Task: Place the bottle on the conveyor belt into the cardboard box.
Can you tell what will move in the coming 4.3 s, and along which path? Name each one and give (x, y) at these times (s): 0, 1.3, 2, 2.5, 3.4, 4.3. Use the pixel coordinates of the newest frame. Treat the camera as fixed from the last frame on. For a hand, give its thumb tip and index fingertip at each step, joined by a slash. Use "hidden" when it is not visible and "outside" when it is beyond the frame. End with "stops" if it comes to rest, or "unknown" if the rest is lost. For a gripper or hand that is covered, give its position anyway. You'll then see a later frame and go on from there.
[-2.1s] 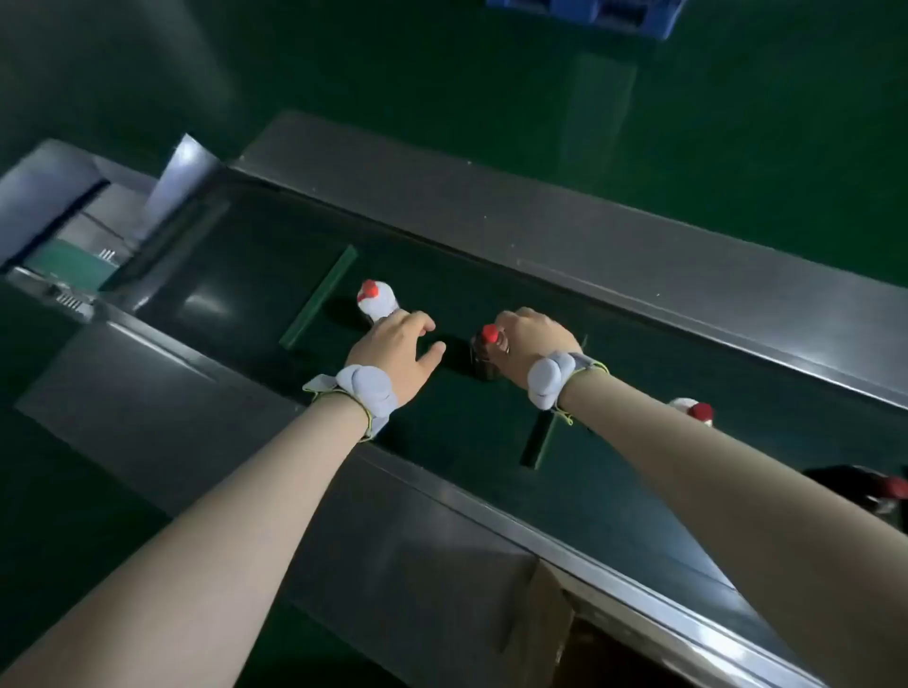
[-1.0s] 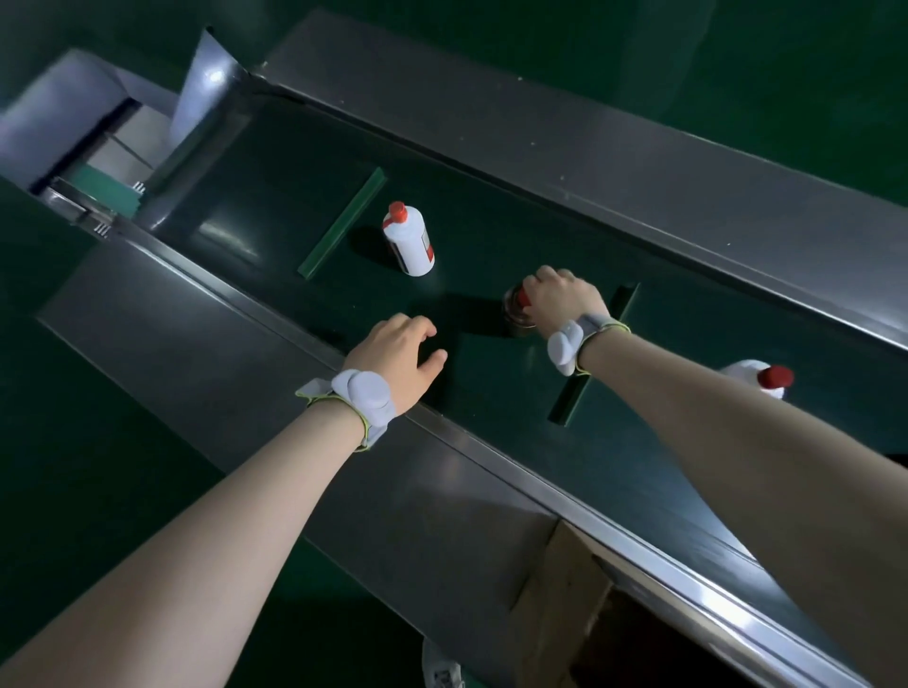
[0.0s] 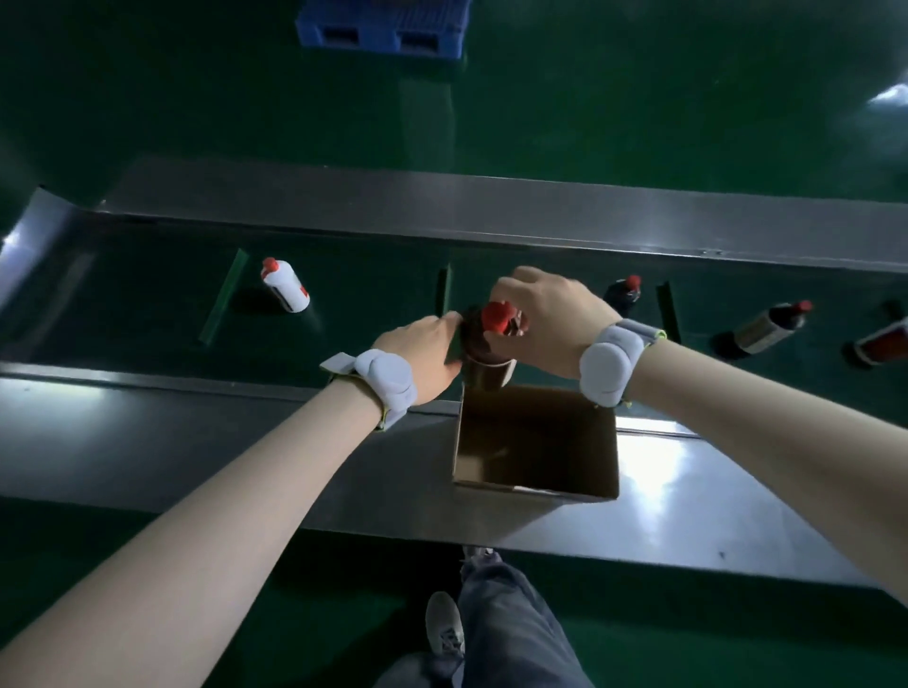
dark bottle with red cap: (490, 348) (479, 418) stops
dark bottle with red cap: (621, 296) (621, 296) (621, 296) (619, 282) (617, 297) (554, 421)
left hand: (459, 350)/(454, 335) (445, 413)/(462, 365) (525, 305)/(532, 297) (579, 271)/(562, 275) (572, 282)/(553, 284) (518, 404)/(503, 399)
right hand: (485, 330)/(496, 311) (502, 424)/(484, 412) (565, 309)/(581, 327) (629, 276)/(634, 273) (641, 276)/(637, 276) (567, 404)/(556, 390)

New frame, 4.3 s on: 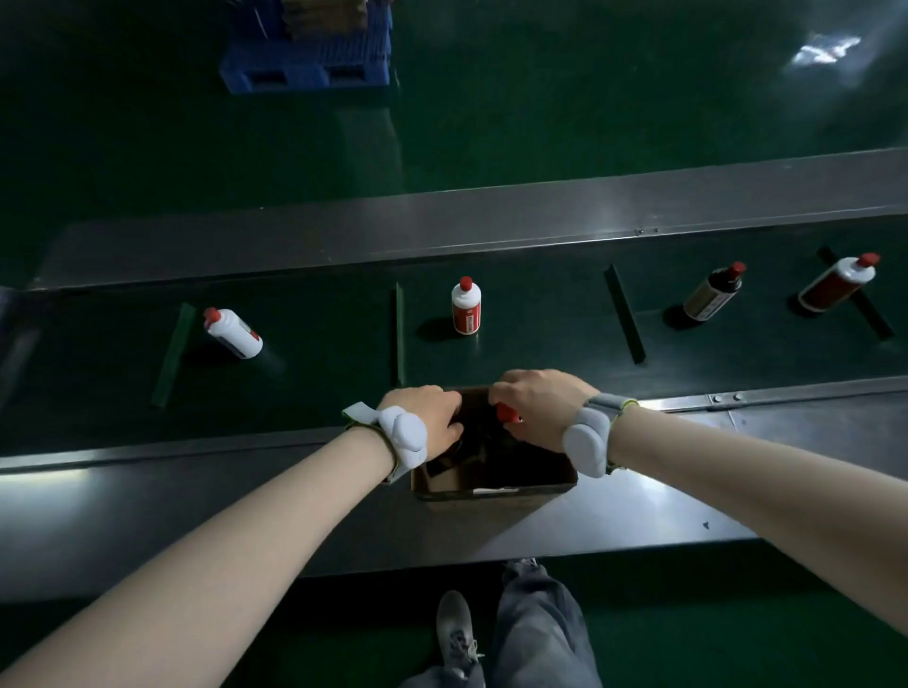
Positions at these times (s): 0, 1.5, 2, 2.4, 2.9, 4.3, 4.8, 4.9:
dark bottle with red cap: (499, 430) (481, 434) stops
dark bottle with red cap and pale label: (714, 292) (714, 292) (714, 292) (714, 292) (703, 300) (586, 295) (495, 376) (499, 391)
left hand: (460, 419)/(447, 416) (452, 395)/(448, 391) (581, 317)/(572, 297) (686, 272)/(672, 252) (685, 270)/(669, 258) (584, 282)/(576, 266) (476, 327)/(475, 328) (473, 348)/(475, 344)
right hand: (505, 412)/(494, 399) (489, 402)/(491, 394) (615, 321)/(620, 327) (733, 267)/(737, 281) (748, 256)/(754, 257) (637, 241)/(639, 238) (507, 344)/(502, 325) (511, 362)/(505, 349)

